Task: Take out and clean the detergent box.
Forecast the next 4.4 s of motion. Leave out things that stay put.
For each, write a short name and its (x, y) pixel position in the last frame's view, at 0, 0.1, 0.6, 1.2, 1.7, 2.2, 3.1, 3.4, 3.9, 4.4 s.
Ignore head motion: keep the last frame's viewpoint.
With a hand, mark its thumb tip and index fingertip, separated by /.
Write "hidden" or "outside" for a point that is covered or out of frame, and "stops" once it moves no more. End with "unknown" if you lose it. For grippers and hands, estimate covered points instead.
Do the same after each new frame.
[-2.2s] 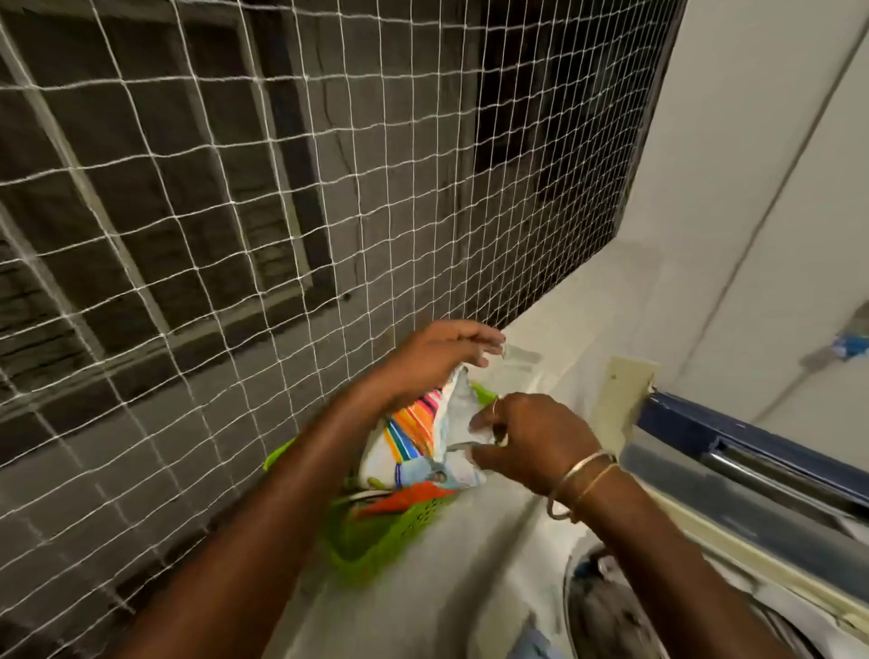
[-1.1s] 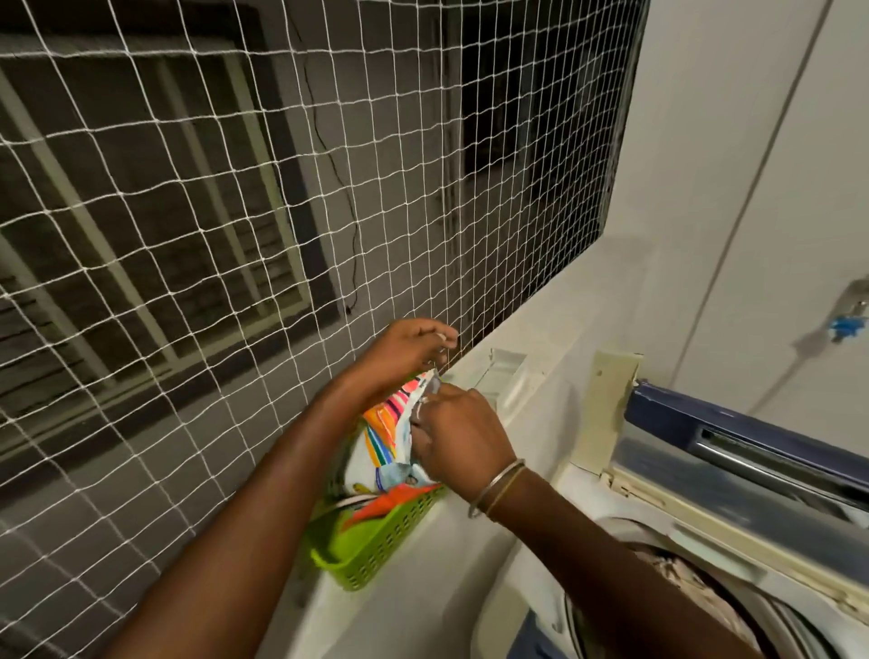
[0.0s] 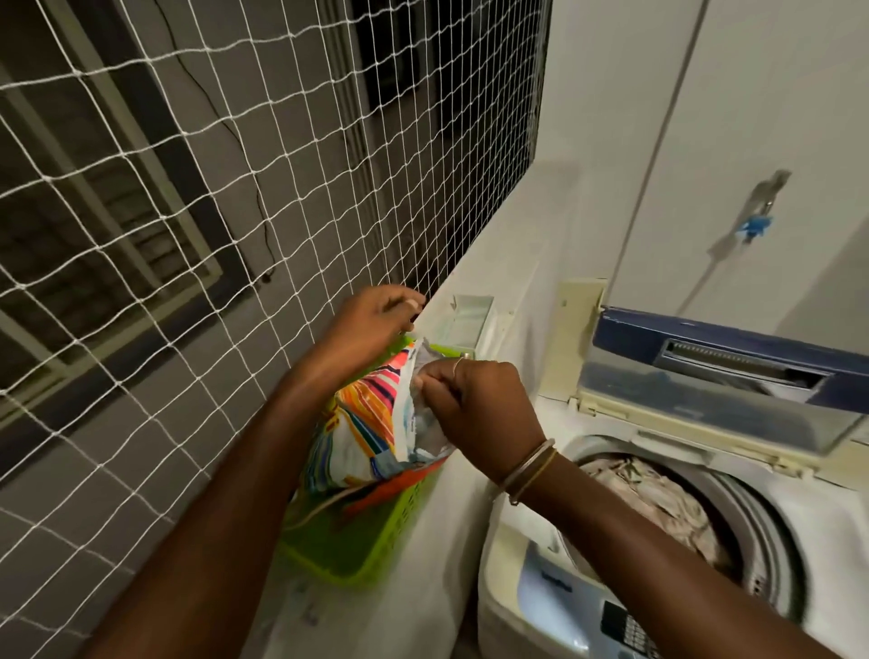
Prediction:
colorful striped detergent bag: (373, 428) (378, 423) (375, 424) (377, 424) (382, 423) (387, 423) (376, 424) (374, 425) (385, 422) (391, 422)
left hand: (411, 301)/(427, 299) (412, 302)/(428, 299) (407, 306)/(423, 302) (408, 306)/(423, 304) (412, 304)/(430, 304) (411, 302)/(428, 302) (406, 304)/(424, 302) (407, 305)/(425, 303) (405, 293)/(418, 289) (429, 284)/(441, 287)
right hand: (424, 374)/(424, 393) (431, 367)/(436, 392) (413, 385)/(409, 395) (426, 358)/(421, 370) (453, 351)/(447, 376) (463, 338)/(453, 343) (417, 380)/(410, 384) (418, 380)/(414, 387) (472, 354)/(453, 351) (530, 313)/(515, 307)

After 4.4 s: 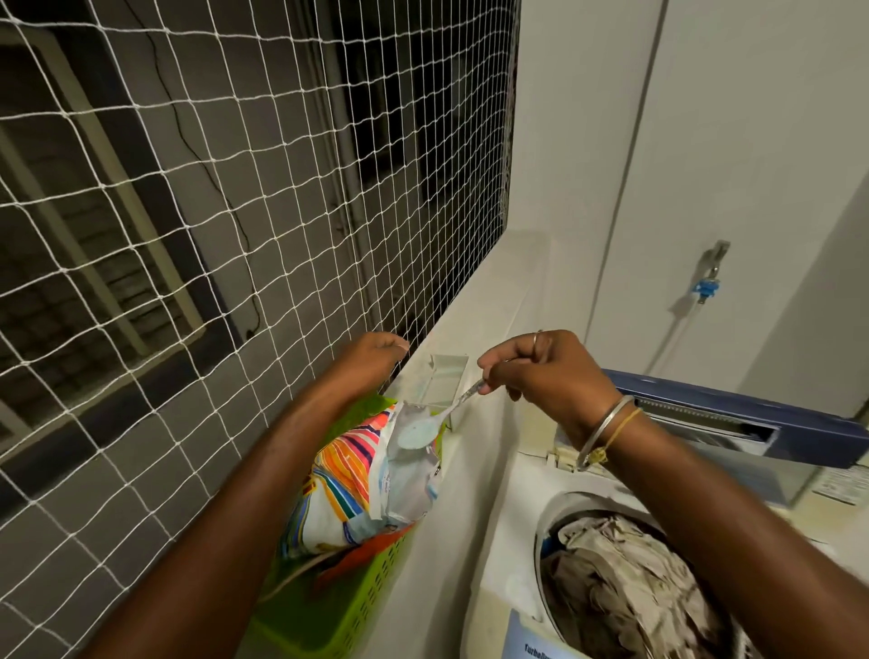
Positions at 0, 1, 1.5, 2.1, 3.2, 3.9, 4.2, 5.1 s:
colorful striped detergent bag: (367, 482) (375, 500) (373, 495) (367, 490) (360, 480) (357, 483) (352, 485) (366, 480)
small spoon: (440, 419) (460, 367) (463, 360) (469, 329) hidden hidden hidden (434, 428)
left hand: (405, 347)/(416, 350) (409, 351)/(414, 350) (420, 367)/(427, 366) (399, 358)/(407, 358) (396, 381)/(412, 378) (390, 381)/(408, 378) (388, 376)/(406, 373) (407, 359)/(420, 353)
right hand: (494, 375)/(480, 369) (496, 343)/(480, 344) (485, 326)/(472, 331) (497, 302)/(485, 298) (405, 432)/(393, 441) (393, 432)/(385, 437) (389, 431)/(384, 440) (487, 383)/(475, 374)

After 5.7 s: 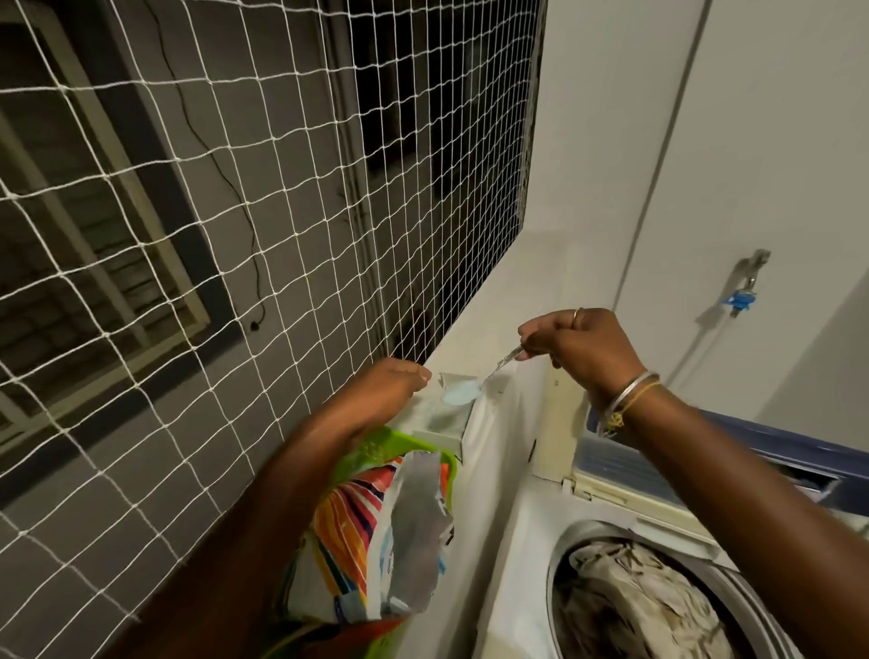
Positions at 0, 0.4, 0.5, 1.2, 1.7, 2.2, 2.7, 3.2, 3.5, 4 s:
colorful striped detergent bag: (376, 539) (379, 558) (380, 561) (374, 554) (382, 528) (381, 517) (375, 513) (328, 513) stops
small spoon: (482, 379) (470, 392) (470, 393) (470, 382) (490, 366) (457, 443) (416, 538) hidden hidden hidden
white plastic detergent box: (451, 410) (451, 410) (451, 410) (451, 410) (451, 410) (451, 410) (451, 410) (451, 410) (451, 410) (469, 405)
left hand: (419, 383)/(432, 381) (399, 395)/(412, 384) (396, 398)/(410, 387) (408, 403)/(422, 392) (409, 402)/(425, 392) (411, 396)/(428, 388) (423, 391)/(441, 379) (551, 354)/(555, 341) (527, 388)/(480, 363) (493, 436)/(457, 437)
right hand: (531, 342)/(520, 337) (502, 368)/(491, 363) (502, 364)/(490, 362) (511, 352)/(486, 350) (548, 324)/(542, 314) (441, 474)/(431, 467) (422, 483)/(418, 475) (526, 411)/(515, 416) (510, 390)/(503, 385) (491, 383)/(491, 399)

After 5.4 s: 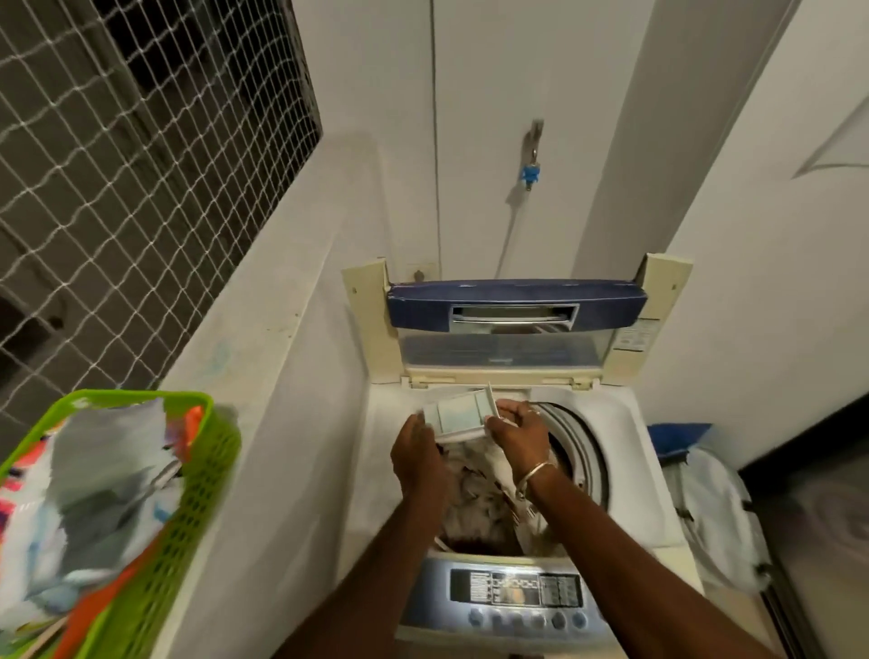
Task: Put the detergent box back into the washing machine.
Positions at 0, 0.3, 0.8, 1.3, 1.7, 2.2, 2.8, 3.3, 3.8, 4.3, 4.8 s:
white plastic detergent box: (459, 413) (486, 417) (499, 417) (500, 416) (496, 410) stops
left hand: (426, 426)/(436, 425) (453, 429)/(457, 425) (473, 428)/(473, 417) (471, 422)/(468, 416) (468, 417)/(464, 413) (467, 414)/(469, 407) (468, 413)/(470, 408) (468, 406)/(470, 403) (468, 402)/(471, 404) (469, 409)/(466, 404) (469, 412)/(465, 404)
right hand: (486, 422)/(492, 410) (508, 427)/(510, 417) (526, 432)/(523, 415) (526, 424)/(523, 418) (523, 416)/(520, 408) (525, 415)/(519, 406) (524, 416)/(519, 414) (529, 411)/(525, 416) (527, 405)/(522, 402) (526, 415)/(526, 407) (524, 416)/(526, 406)

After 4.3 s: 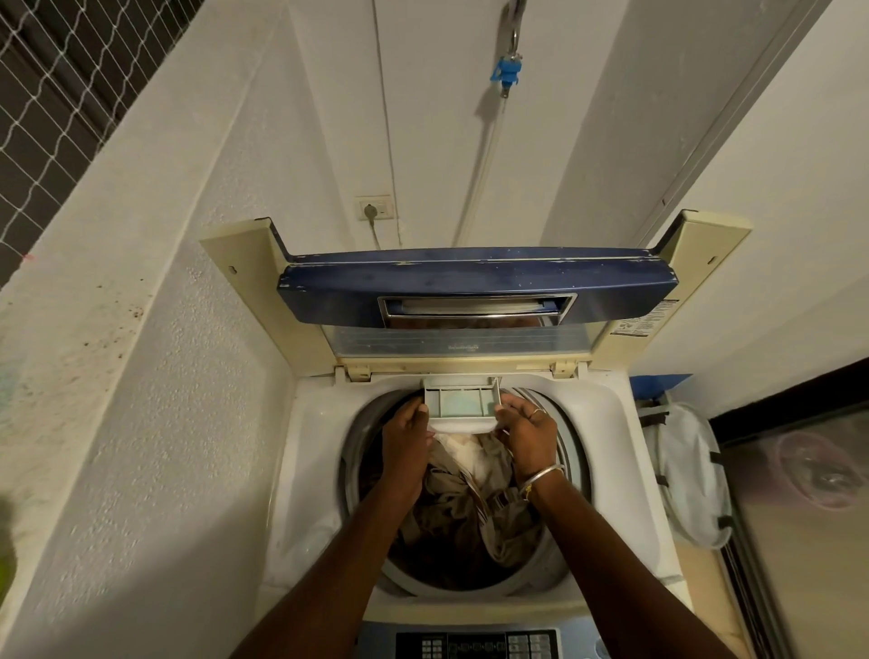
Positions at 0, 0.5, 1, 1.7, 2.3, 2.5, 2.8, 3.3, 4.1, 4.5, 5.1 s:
left hand: (424, 409)/(422, 398) (425, 412)/(420, 398) (426, 410)/(423, 397) (423, 399)/(425, 399) (424, 401)/(422, 397) (421, 401)/(426, 404) (421, 401)/(424, 404) (429, 393)/(432, 398) (425, 391)/(431, 400) stops
right hand: (495, 415)/(496, 403) (493, 414)/(496, 398) (498, 405)/(489, 399) (500, 397)/(489, 402) stops

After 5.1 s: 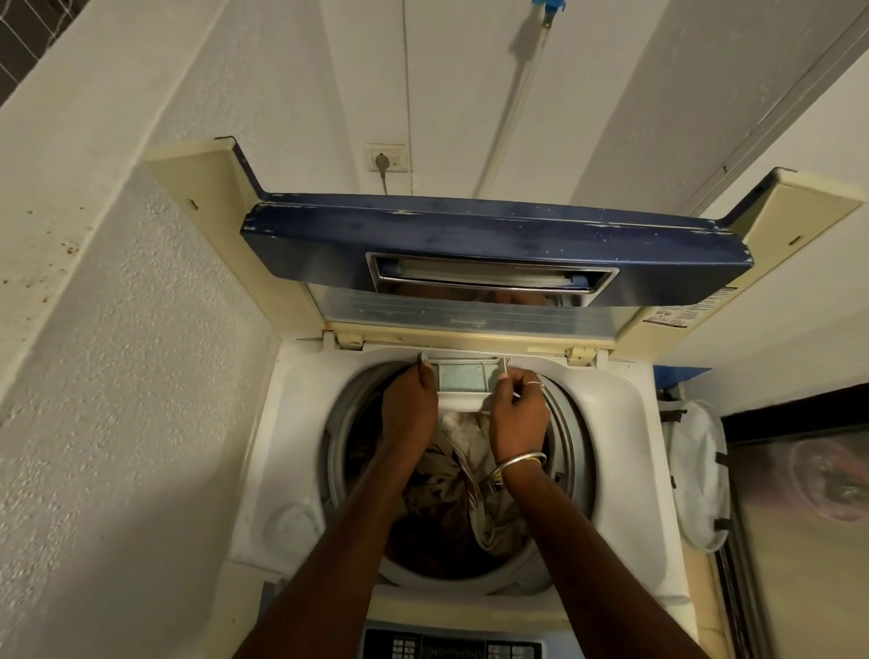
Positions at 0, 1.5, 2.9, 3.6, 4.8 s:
white plastic detergent box: (463, 380) (456, 365) (461, 359) stops
left hand: (422, 362)/(429, 383) (418, 353)/(431, 362) (418, 403)/(416, 390) (410, 466)/(397, 412) (451, 553)/(432, 482)
right hand: (509, 376)/(501, 381) (492, 359)/(497, 372) (477, 389)/(481, 385) (456, 446)/(491, 395) (502, 564)/(540, 484)

